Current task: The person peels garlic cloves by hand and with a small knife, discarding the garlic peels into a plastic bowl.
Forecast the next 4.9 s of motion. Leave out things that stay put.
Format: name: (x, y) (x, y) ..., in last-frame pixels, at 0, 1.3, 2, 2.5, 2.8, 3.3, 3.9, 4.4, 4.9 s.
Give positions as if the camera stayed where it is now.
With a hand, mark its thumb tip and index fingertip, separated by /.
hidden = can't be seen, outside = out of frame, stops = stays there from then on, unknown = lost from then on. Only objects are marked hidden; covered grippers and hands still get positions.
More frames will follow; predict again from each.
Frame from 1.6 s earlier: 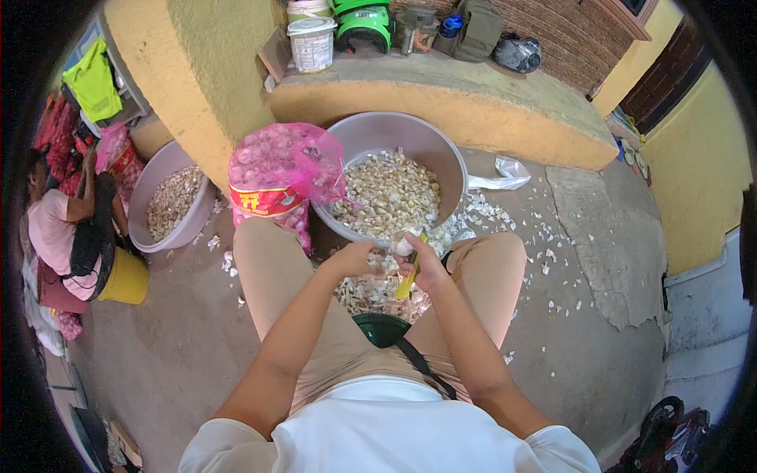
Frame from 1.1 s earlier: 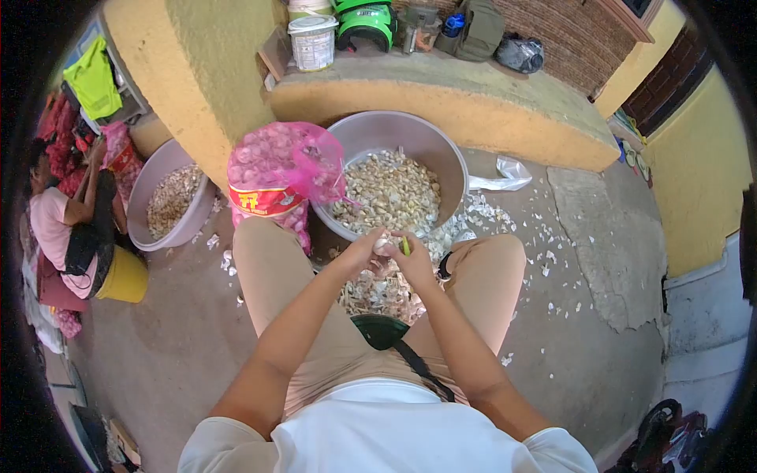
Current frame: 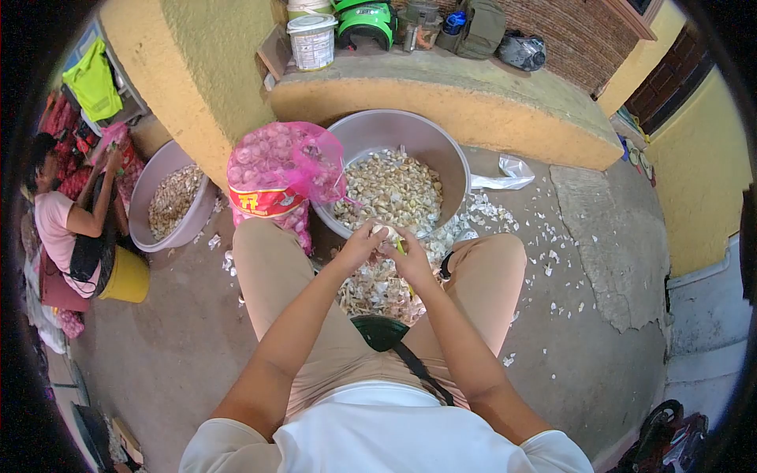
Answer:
white garlic bulb: (384, 236) (386, 242) (384, 240) (384, 247) (385, 247) (383, 226) (383, 230) (380, 230) (370, 223)
left hand: (385, 228)/(385, 229) (385, 232)/(384, 233) (380, 225)/(385, 234) (383, 227)/(391, 236) (378, 220)/(392, 234) (381, 215)/(388, 222) (382, 219)/(385, 225) (373, 209)/(386, 222) (375, 211)/(376, 214)
right hand: (384, 248)/(393, 232) (382, 252)/(388, 249) (379, 245)/(384, 230) (382, 245)/(381, 242) (385, 244)/(382, 231) (387, 232)/(389, 222) (382, 239)/(392, 236) (404, 220)/(395, 226) (413, 219)/(404, 223)

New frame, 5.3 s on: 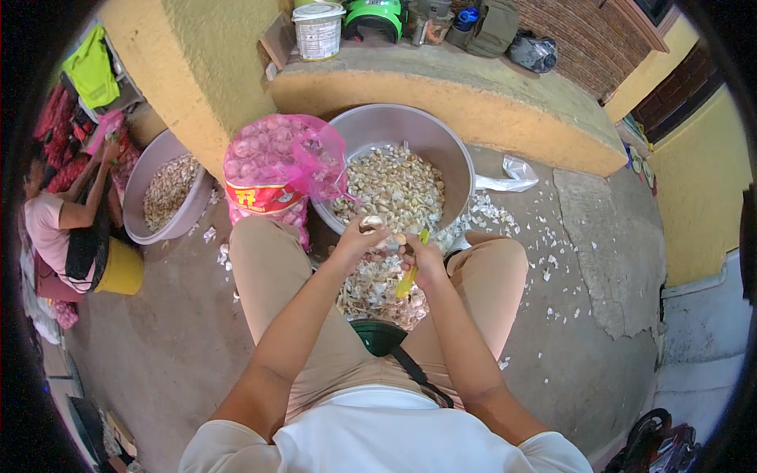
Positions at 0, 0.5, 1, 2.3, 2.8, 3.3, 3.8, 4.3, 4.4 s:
yellow-green utility knife: (413, 264) (410, 260) (407, 263) (406, 244) (411, 255) (412, 256) (415, 255) (424, 254) (422, 255)
white garlic bulb: (373, 227) (379, 231) (373, 231) (378, 240) (379, 249) (376, 255) (377, 254) (381, 245) (382, 244)
left hand: (389, 230)/(380, 222) (394, 241)/(384, 223) (391, 240)/(384, 229) (388, 249)/(382, 229) (388, 238)/(384, 241) (389, 237)/(395, 245) (387, 235)/(394, 251) (390, 225)/(396, 239) (392, 227)/(396, 236)
right hand: (409, 234)/(401, 237) (397, 234)/(396, 233) (401, 233)/(397, 238) (387, 241)/(397, 242) (390, 240)/(391, 243) (392, 243)/(397, 235) (397, 242)/(402, 231) (424, 223)/(427, 224) (419, 226)/(422, 224)

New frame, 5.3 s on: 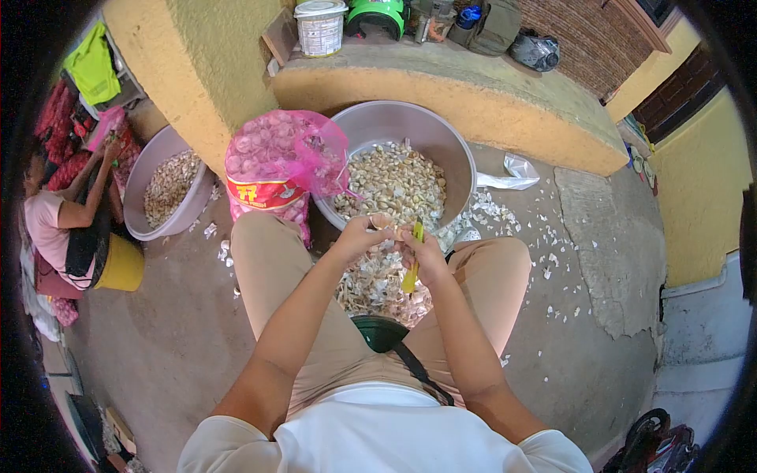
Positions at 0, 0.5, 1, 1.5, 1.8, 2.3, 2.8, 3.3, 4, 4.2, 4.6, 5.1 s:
yellow-green utility knife: (414, 258) (415, 262) (435, 241) (418, 234) (418, 237) (416, 241) (426, 250) (418, 238) (414, 252) stops
white garlic bulb: (381, 225) (385, 222) (384, 221) (387, 231) (386, 233) (386, 235) (385, 235) (389, 235) (394, 231) (393, 233) stops
left hand: (392, 232)/(391, 229) (395, 235)/(392, 227) (394, 231)/(391, 226) (395, 242)/(389, 234) (395, 231)/(390, 229) (392, 233)/(389, 234) (398, 232)/(396, 237) (396, 233)/(390, 239) (400, 231)/(390, 234) (397, 230)/(388, 236) (396, 229)/(396, 236) (396, 227)/(393, 248)
right hand: (404, 232)/(399, 229) (408, 232)/(407, 239) (423, 213)/(427, 208) (399, 234)/(406, 231) (398, 238)/(408, 235) (397, 246)/(399, 245) (411, 227)/(410, 233) (402, 227)/(401, 234) (404, 226)/(402, 229) (401, 228)/(399, 233) (402, 229)/(397, 237) (404, 230)/(400, 241)

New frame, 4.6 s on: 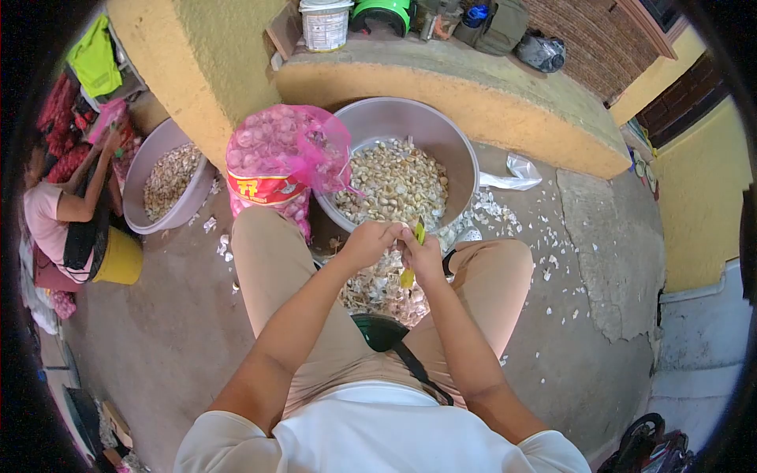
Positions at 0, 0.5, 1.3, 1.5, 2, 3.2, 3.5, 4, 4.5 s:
yellow-green utility knife: (413, 255) (415, 257) (420, 256) (421, 255) (425, 254) (415, 252) (419, 255) (410, 252) (427, 244)
white garlic bulb: (395, 235) (394, 238) (395, 236) (397, 234) (372, 220) (389, 227) (394, 226) (383, 243) (381, 243)
left hand: (399, 228)/(398, 236) (399, 227)/(395, 248) (397, 224)/(400, 243) (396, 224)/(401, 240) (381, 213)/(379, 231) (396, 228)/(397, 228) (394, 224)/(398, 225) (394, 233)/(398, 235) (386, 226)/(391, 230)
right hand: (405, 229)/(399, 236) (407, 230)/(402, 241) (415, 228)/(409, 234) (413, 224)/(409, 229) (427, 220)/(409, 218) (403, 230)/(397, 220) (407, 233)/(400, 231) (391, 237)/(394, 226) (410, 223)/(414, 220)

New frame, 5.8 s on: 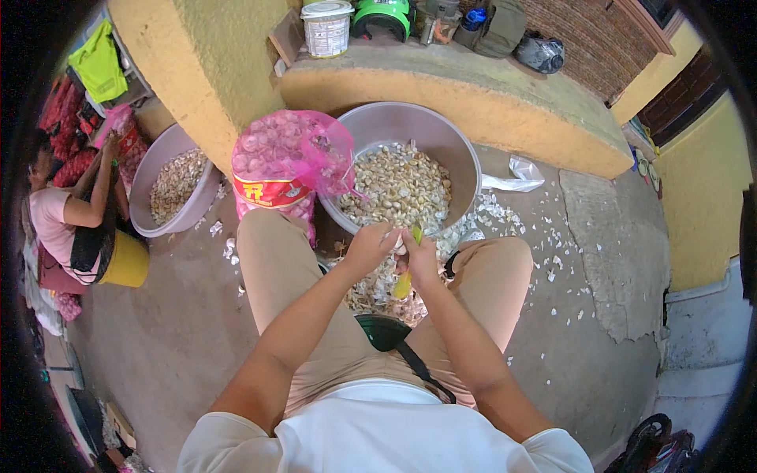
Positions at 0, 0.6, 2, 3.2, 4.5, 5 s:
yellow-green utility knife: (409, 263) (418, 265) (408, 258) (426, 236) (473, 205) (467, 218)
white garlic bulb: (396, 240) (389, 241) (392, 240) hidden (385, 191) (420, 161)
left hand: (397, 232)/(388, 237) (388, 220)/(394, 242) (386, 220)/(392, 244) (376, 206)/(378, 213) (391, 197)/(389, 190) (417, 160)/(419, 155)
right hand: (405, 230)/(400, 241) (399, 236)/(399, 245) (401, 227)/(398, 240) (414, 237)/(431, 225) (460, 203)/(454, 199) (449, 200)/(447, 198)

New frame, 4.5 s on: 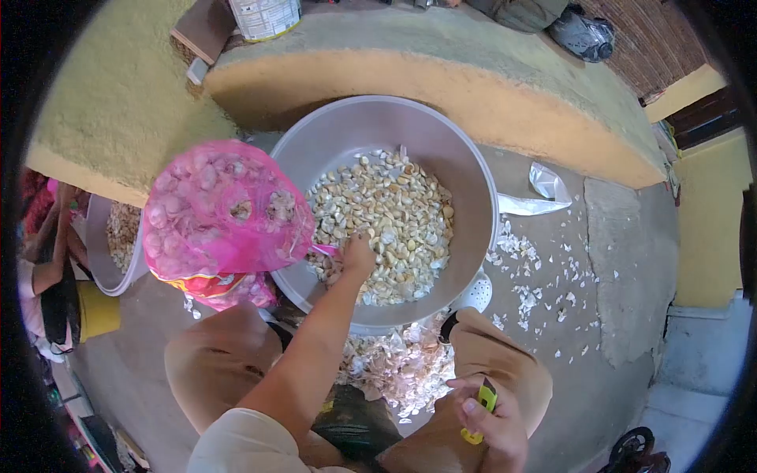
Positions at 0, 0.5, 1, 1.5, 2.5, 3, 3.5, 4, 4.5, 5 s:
yellow-green utility knife: (480, 412) (466, 425) (425, 387) (409, 304) (410, 323) (409, 299) (401, 320) (407, 306) (403, 313) (405, 306)
white garlic bulb: (361, 241) (404, 259) (390, 350) (387, 281) (371, 271) (377, 263) (373, 267) (385, 260) (375, 263) (380, 266)
left hand: (369, 251)/(366, 239) (399, 262)/(404, 242) (388, 375)/(395, 333) (367, 259)/(387, 276) (352, 240)/(378, 270) (381, 256)/(371, 247) (376, 282)/(370, 245) (365, 252)/(374, 233) (391, 270)/(385, 257) (378, 256)/(388, 256)
right hand: (461, 405)/(453, 383) (442, 407)/(442, 384) (404, 362)/(408, 325) (380, 294)/(392, 266) (390, 277)/(384, 260) (378, 265)/(385, 243) (383, 270)/(386, 254) (397, 263)/(399, 245) (390, 266)/(382, 255) (392, 266)/(382, 250)

